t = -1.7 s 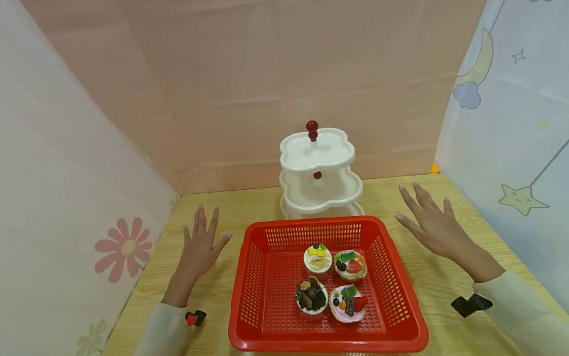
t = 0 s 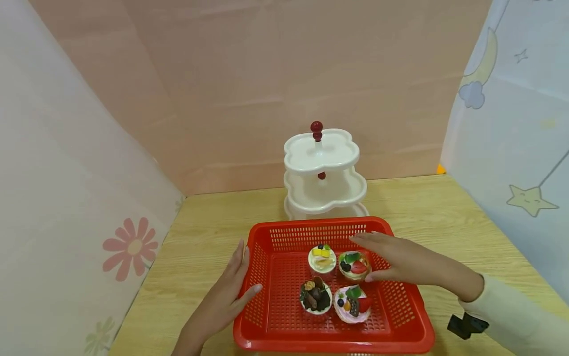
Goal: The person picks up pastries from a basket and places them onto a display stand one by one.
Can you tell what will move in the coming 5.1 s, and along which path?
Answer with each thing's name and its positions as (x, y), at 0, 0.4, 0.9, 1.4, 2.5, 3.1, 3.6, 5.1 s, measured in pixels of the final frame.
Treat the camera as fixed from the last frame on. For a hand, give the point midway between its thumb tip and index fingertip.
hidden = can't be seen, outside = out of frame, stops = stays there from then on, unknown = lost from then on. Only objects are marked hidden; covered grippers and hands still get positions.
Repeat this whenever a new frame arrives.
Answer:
white cream fruit cupcake: (354, 265) (354, 265) (354, 265) (354, 265) (350, 262) (350, 262) (358, 243) (338, 178)
right hand: (365, 261) (359, 264) (356, 266) (358, 270) (356, 267) (355, 267) (360, 249) (341, 183)

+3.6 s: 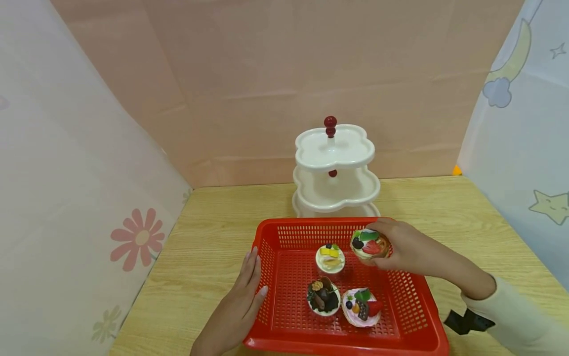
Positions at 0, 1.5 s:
white cream fruit cupcake: (370, 245) (352, 176)
right hand: (371, 251) (355, 181)

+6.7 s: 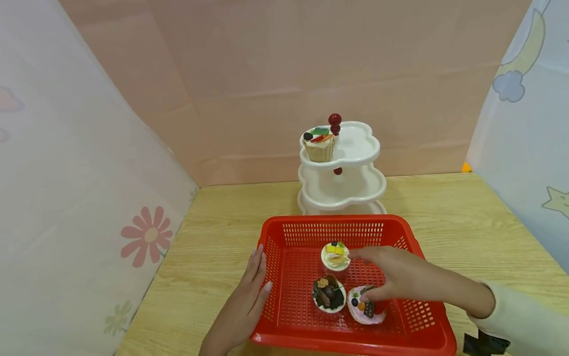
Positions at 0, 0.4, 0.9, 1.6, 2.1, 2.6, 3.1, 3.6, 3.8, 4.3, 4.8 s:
pink cream strawberry cupcake: (366, 306) (366, 306) (366, 306) (366, 304) (364, 298) (366, 287) (376, 274) (381, 251) (382, 240) (378, 200) (372, 174)
right hand: (360, 280) (363, 296) (371, 307) (369, 311) (367, 307) (370, 295) (380, 283) (384, 257) (385, 245) (383, 208) (375, 180)

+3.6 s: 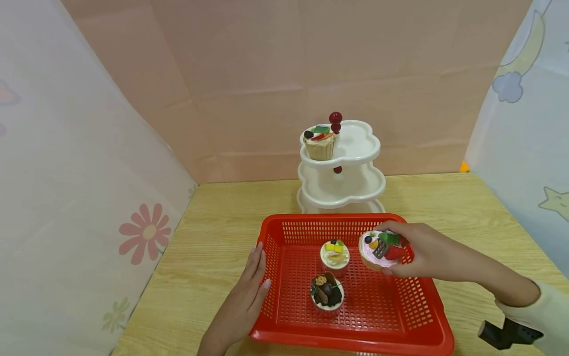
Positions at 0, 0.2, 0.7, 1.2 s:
pink cream strawberry cupcake: (381, 249) (382, 238) (379, 199) (373, 172)
right hand: (383, 255) (385, 244) (383, 207) (375, 179)

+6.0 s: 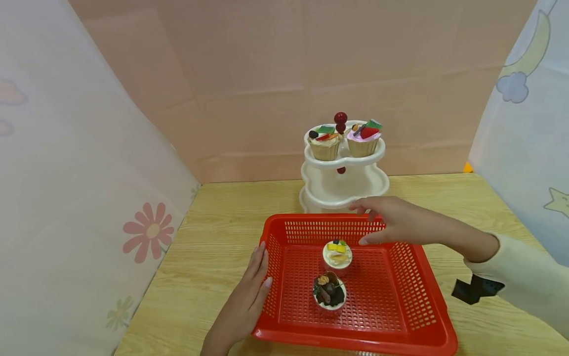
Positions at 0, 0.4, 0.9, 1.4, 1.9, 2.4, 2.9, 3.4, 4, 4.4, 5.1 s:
yellow mango cream cupcake: (337, 255) (337, 255) (337, 255) (337, 255) (336, 254) (333, 253) (333, 242) (333, 229) (332, 201) (329, 190) (326, 184)
right hand: (358, 228) (349, 248) (344, 254) (345, 257) (343, 262) (341, 263) (339, 248) (337, 234) (338, 205) (335, 194) (331, 185)

